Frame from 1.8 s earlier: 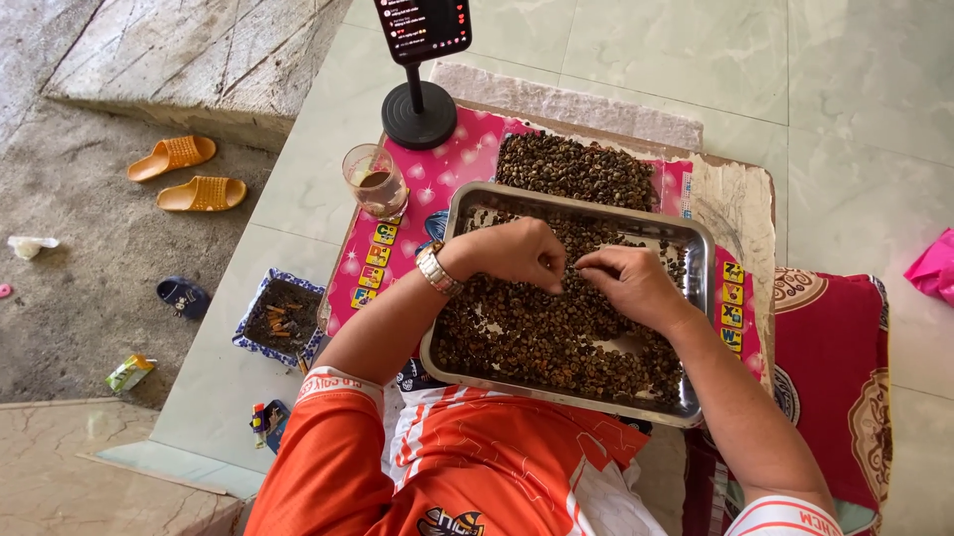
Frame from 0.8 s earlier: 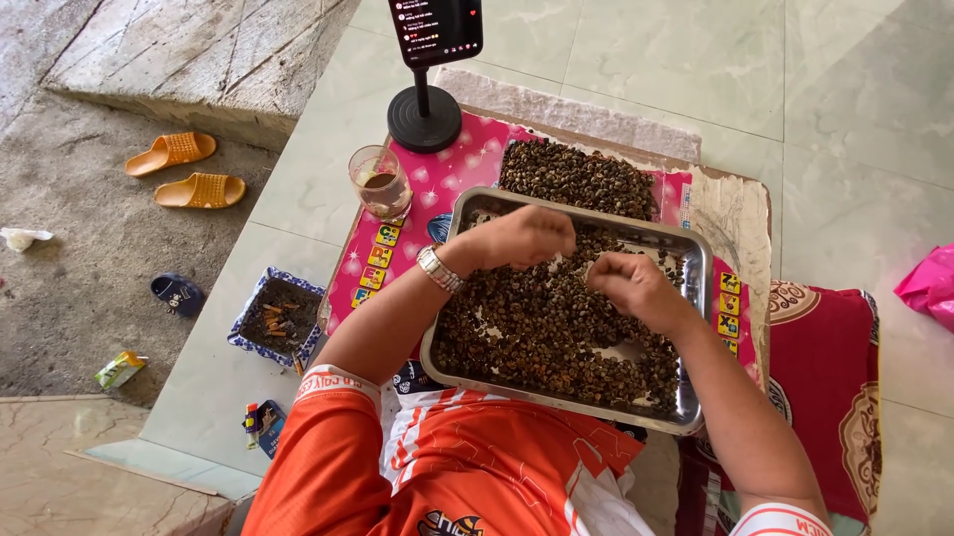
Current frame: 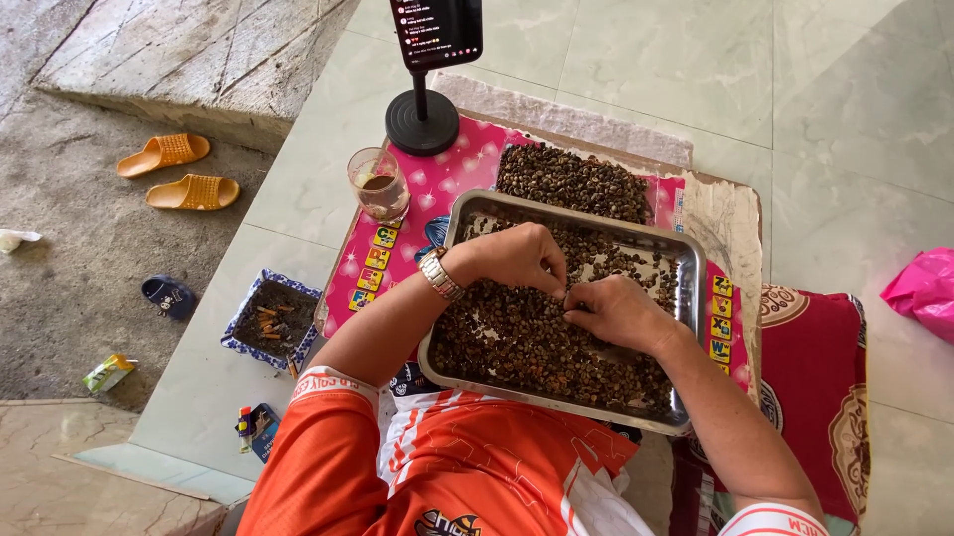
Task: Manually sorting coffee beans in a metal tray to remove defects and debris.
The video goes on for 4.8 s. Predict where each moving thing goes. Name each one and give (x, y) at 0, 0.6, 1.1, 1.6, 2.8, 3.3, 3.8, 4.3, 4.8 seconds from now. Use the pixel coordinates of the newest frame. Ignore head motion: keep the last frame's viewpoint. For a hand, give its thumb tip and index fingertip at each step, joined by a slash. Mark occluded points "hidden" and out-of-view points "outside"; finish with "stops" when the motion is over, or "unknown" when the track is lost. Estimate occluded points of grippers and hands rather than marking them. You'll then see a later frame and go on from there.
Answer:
left hand: (563, 298)/(563, 292) (569, 279)/(561, 281) (547, 299)/(542, 302) (566, 292)/(556, 290) (539, 313)/(541, 302) (565, 251)/(554, 264) (610, 134)/(591, 166) (537, 322)/(539, 283) (525, 310)/(530, 286)
right hand: (573, 318)/(574, 313) (588, 277)/(583, 276) (574, 320)/(574, 317) (612, 275)/(613, 291) (568, 314)/(568, 313) (600, 243)/(602, 255) (627, 177)/(609, 160) (605, 330)/(617, 285) (610, 336)/(613, 306)

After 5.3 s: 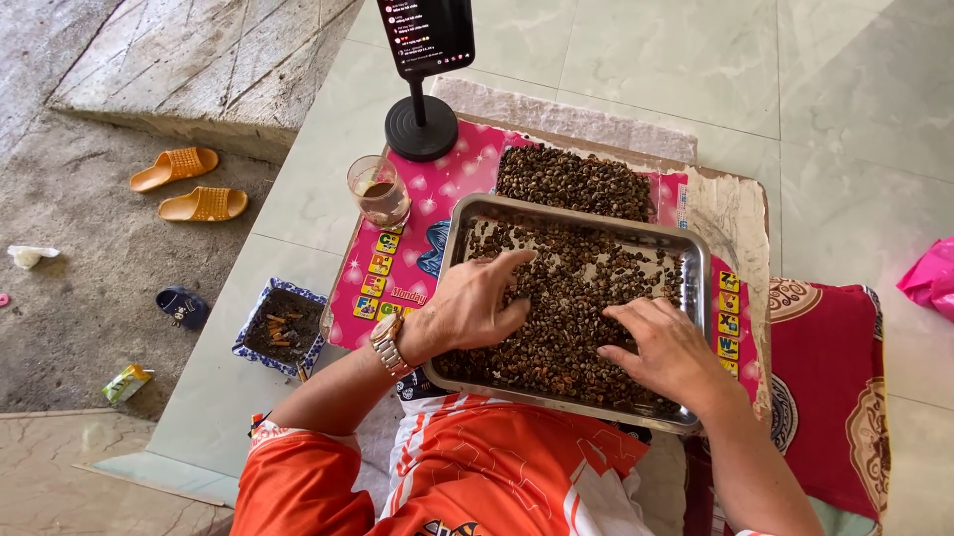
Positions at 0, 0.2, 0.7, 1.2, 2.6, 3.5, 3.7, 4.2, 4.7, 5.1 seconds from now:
left hand: (519, 302)/(532, 249) (544, 342)/(559, 287) (507, 327)/(510, 333) (544, 293)/(546, 289) (541, 316)/(539, 309) (544, 299)/(537, 295) (555, 268)/(560, 277) (540, 298)/(544, 284) (561, 260)/(552, 271) (544, 296)/(548, 283)
right hand: (604, 342)/(609, 311) (606, 351)/(608, 314) (599, 346)/(590, 333) (580, 295)/(578, 291) (572, 323)/(572, 314) (576, 308)/(580, 303) (588, 286)/(583, 297) (570, 300)/(579, 284) (573, 308)/(576, 300) (575, 307)/(576, 301)

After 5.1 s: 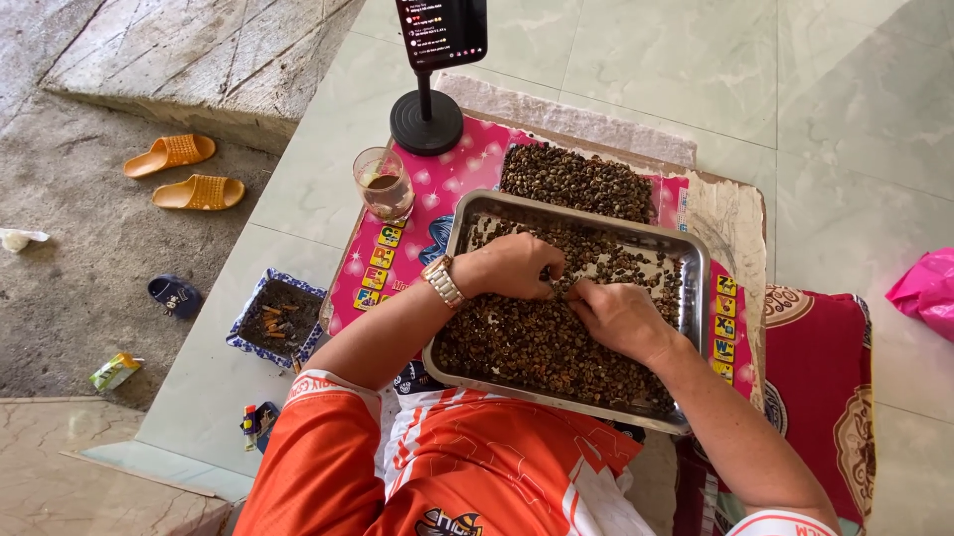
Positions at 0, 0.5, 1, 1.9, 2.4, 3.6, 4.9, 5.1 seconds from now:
left hand: (547, 295)/(551, 283) (572, 278)/(564, 278) (567, 268)/(561, 267) (548, 291)/(554, 276) (559, 287)/(545, 285) (553, 253)/(554, 264) (575, 117)/(574, 132) (596, 145)/(593, 152)
right hand: (577, 307)/(578, 301) (641, 252)/(637, 270) (578, 308)/(580, 302) (563, 307)/(577, 282) (567, 319)/(569, 305) (568, 290)/(579, 267) (641, 155)/(642, 167) (619, 164)/(616, 160)

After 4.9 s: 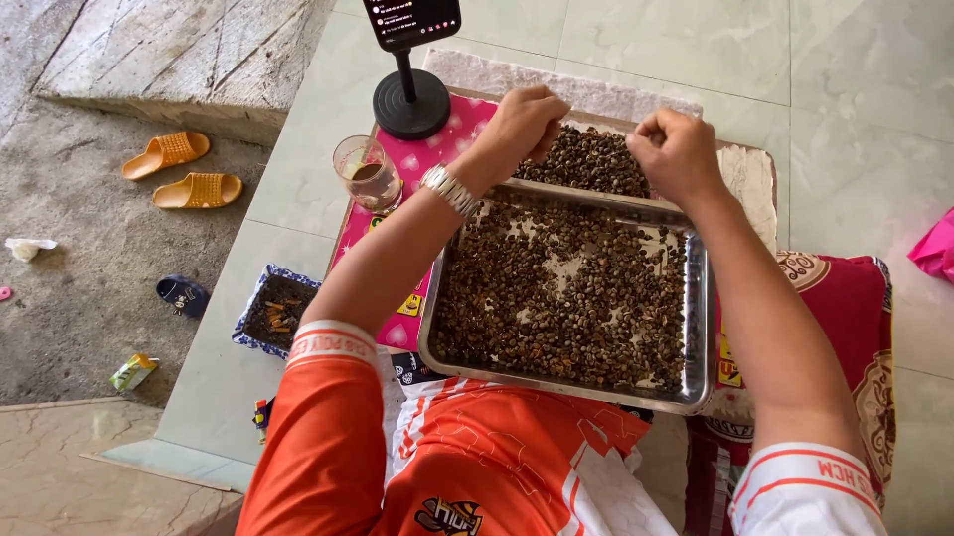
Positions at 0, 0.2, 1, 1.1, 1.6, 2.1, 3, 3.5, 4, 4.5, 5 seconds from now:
left hand: (564, 103)/(564, 119) (588, 132)/(586, 138) (495, 341)/(522, 294) (509, 343)/(531, 303) (539, 300)/(546, 279) (521, 394)/(484, 374) (545, 293)/(544, 282) (542, 231)/(552, 236) (541, 286)/(543, 274) (553, 244)/(557, 249) (551, 276)/(543, 268)
right hand: (638, 139)/(639, 152) (615, 149)/(612, 145) (615, 365)/(606, 308) (599, 357)/(586, 309) (588, 302)/(591, 266) (602, 388)/(596, 382) (573, 297)/(574, 284) (594, 254)/(590, 256) (597, 267)/(578, 256) (606, 252)/(597, 241) (574, 276)/(573, 274)

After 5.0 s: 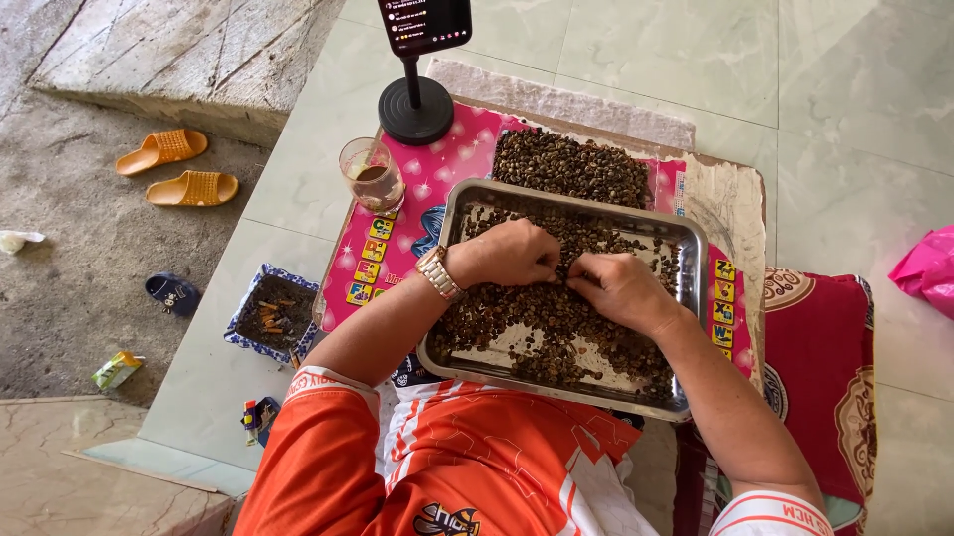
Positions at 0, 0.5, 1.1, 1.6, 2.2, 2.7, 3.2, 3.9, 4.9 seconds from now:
left hand: (552, 278)/(544, 271) (544, 280)/(540, 273) (547, 272)/(542, 257) (560, 243)/(549, 254) (540, 277)/(534, 270) (559, 248)/(554, 254) (549, 272)/(540, 268) (558, 277)/(556, 271) (549, 269)/(553, 255)
right hand: (573, 279)/(573, 278) (575, 272)/(584, 269) (604, 252)/(603, 266) (576, 289)/(586, 270) (606, 272)/(602, 276) (578, 290)/(576, 266) (591, 280)/(593, 283) (641, 247)/(643, 261) (596, 268)/(595, 276)

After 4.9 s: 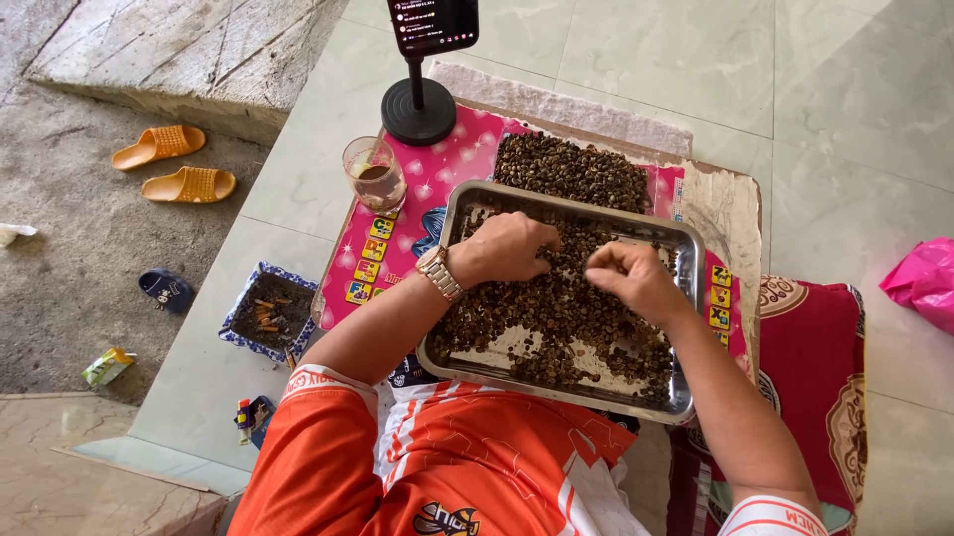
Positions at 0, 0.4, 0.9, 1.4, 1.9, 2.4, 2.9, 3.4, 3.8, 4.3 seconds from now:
left hand: (544, 269)/(549, 255) (551, 265)/(541, 263) (561, 282)/(549, 276) (562, 273)/(553, 270) (549, 257)/(555, 265) (551, 260)/(552, 269) (554, 266)/(554, 272) (546, 281)/(536, 279) (546, 212)/(541, 221) (562, 59)/(580, 107)
right hand: (591, 268)/(590, 276) (572, 291)/(574, 283) (643, 252)/(637, 257) (572, 299)/(571, 278) (576, 289)/(578, 291) (596, 273)/(595, 286) (623, 276)/(611, 282) (567, 302)/(567, 298) (619, 240)/(616, 268) (668, 107)/(613, 139)

